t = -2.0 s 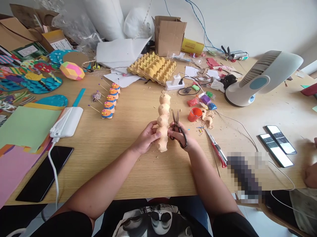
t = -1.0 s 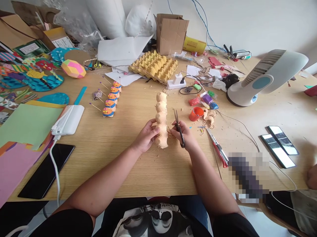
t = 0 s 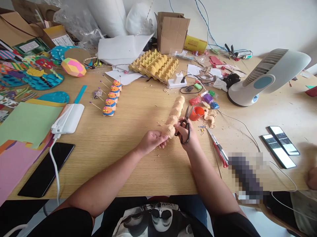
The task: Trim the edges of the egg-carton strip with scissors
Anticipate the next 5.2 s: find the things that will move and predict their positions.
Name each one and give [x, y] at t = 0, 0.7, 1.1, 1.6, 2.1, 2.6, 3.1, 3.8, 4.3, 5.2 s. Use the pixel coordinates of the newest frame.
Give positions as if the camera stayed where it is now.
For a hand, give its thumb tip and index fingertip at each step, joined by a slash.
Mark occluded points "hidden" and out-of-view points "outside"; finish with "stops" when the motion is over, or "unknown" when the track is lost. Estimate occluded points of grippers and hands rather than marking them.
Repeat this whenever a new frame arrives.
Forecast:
beige egg-carton strip: [174, 117] [178, 114] [180, 112] [181, 112] [179, 114] [174, 118] [171, 120] [161, 130] [155, 122] [154, 120]
black-handled scissors: [185, 123] [187, 123] [188, 123] [189, 122] [192, 122] [188, 123] [187, 123] [179, 132] [189, 123] [177, 129]
left hand: [168, 135]/[166, 142] [168, 134]/[166, 138] [170, 137]/[167, 136] [169, 134]/[166, 136] [166, 132]/[165, 133] [161, 128]/[164, 134] [163, 128]/[164, 131] [154, 123]/[163, 121] [143, 116]/[149, 118] [145, 117]/[151, 116]
right hand: [174, 125]/[180, 121] [175, 123]/[181, 120] [175, 123]/[183, 120] [177, 123]/[184, 120] [182, 120]/[186, 118] [177, 124]/[181, 119] [175, 125]/[180, 121] [169, 143]/[172, 134] [181, 118]/[182, 118] [177, 128]/[171, 126]

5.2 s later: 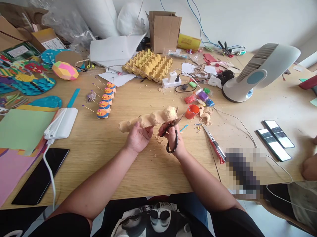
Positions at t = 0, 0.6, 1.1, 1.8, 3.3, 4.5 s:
beige egg-carton strip: [149, 120] [151, 121] [153, 122] [146, 119] [143, 117] [148, 117]
left hand: [140, 118]/[146, 117] [143, 121]/[146, 117] [146, 124]/[148, 117] [135, 114]/[142, 114] [131, 113]/[138, 115] [153, 128]/[153, 123]
right hand: [171, 126]/[165, 125] [175, 126]/[168, 126] [180, 124]/[170, 126] [168, 127]/[165, 128] unknown

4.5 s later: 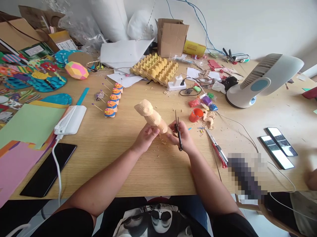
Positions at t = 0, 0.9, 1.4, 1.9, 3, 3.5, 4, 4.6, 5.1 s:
beige egg-carton strip: [155, 118] [166, 126] [162, 121] [168, 128] [159, 127] [155, 136] [159, 136] [167, 133] [158, 130]
black-handled scissors: [178, 130] [182, 128] [186, 127] [179, 131] [186, 125] [173, 131] [174, 132] [180, 129] [181, 126]
left hand: [158, 129]/[158, 125] [159, 132]/[162, 126] [157, 126]/[159, 124] [167, 139]/[168, 135] [143, 115]/[149, 115] [149, 117]/[158, 125] [152, 119]/[161, 124] [164, 135]/[165, 120] [156, 124]/[157, 120]
right hand: [165, 135]/[172, 127] [177, 129]/[177, 121] [175, 126]/[182, 120] [172, 130]/[174, 124] [178, 125]/[179, 123] [162, 138]/[167, 131] [163, 139]/[167, 131] [172, 129]/[175, 125] [172, 124]/[176, 123]

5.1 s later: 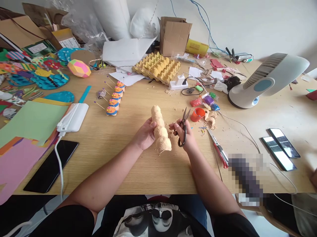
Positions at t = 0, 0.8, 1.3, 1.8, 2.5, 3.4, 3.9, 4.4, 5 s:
beige egg-carton strip: [160, 128] [153, 122] [152, 120] [153, 120] [156, 119] [143, 122] [140, 121] stops
black-handled scissors: [182, 125] [171, 135] [170, 134] [182, 129] [187, 125] [183, 126] [176, 139] [176, 135] [176, 135]
left hand: [157, 122]/[158, 118] [147, 115]/[150, 112] [146, 115]/[148, 114] unknown
right hand: [173, 123]/[178, 122] [164, 136]/[168, 129] [164, 137]/[168, 131] [172, 128]/[175, 126] [182, 121]/[183, 122] [177, 123]/[176, 125] [172, 142]/[170, 143] [168, 138]/[169, 139] [167, 140]/[171, 139]

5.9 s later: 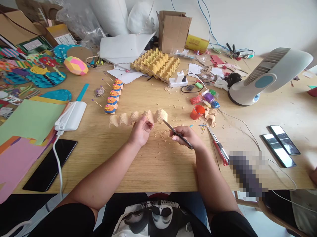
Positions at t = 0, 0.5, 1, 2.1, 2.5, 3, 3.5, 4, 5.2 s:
black-handled scissors: [177, 134] [175, 137] [179, 127] [172, 129] [173, 128] [173, 129] [174, 127] [174, 128] [177, 128]
left hand: [146, 114]/[147, 118] [146, 114]/[146, 120] [147, 117]/[146, 113] [145, 117]/[149, 111] [146, 114]/[148, 110] [150, 117]/[150, 113] [150, 117]/[150, 112] [150, 118]/[150, 114] [152, 121]/[149, 113]
right hand: [169, 139]/[172, 139] [169, 143]/[170, 142] [169, 125]/[174, 129] [165, 127]/[170, 131] [166, 126]/[172, 130] [165, 128]/[169, 127] [167, 127]/[171, 127] [165, 127]/[169, 128] [167, 126]/[172, 129]

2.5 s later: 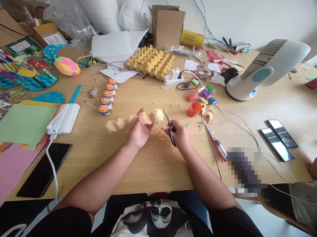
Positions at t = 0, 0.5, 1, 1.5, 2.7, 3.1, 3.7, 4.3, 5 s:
left hand: [140, 113]/[143, 110] [144, 117]/[145, 112] [144, 117]/[145, 111] [145, 117]/[145, 113] [148, 121]/[144, 112] [148, 121]/[144, 109] [142, 118]/[147, 114] [147, 118]/[148, 120] [150, 121]/[149, 114]

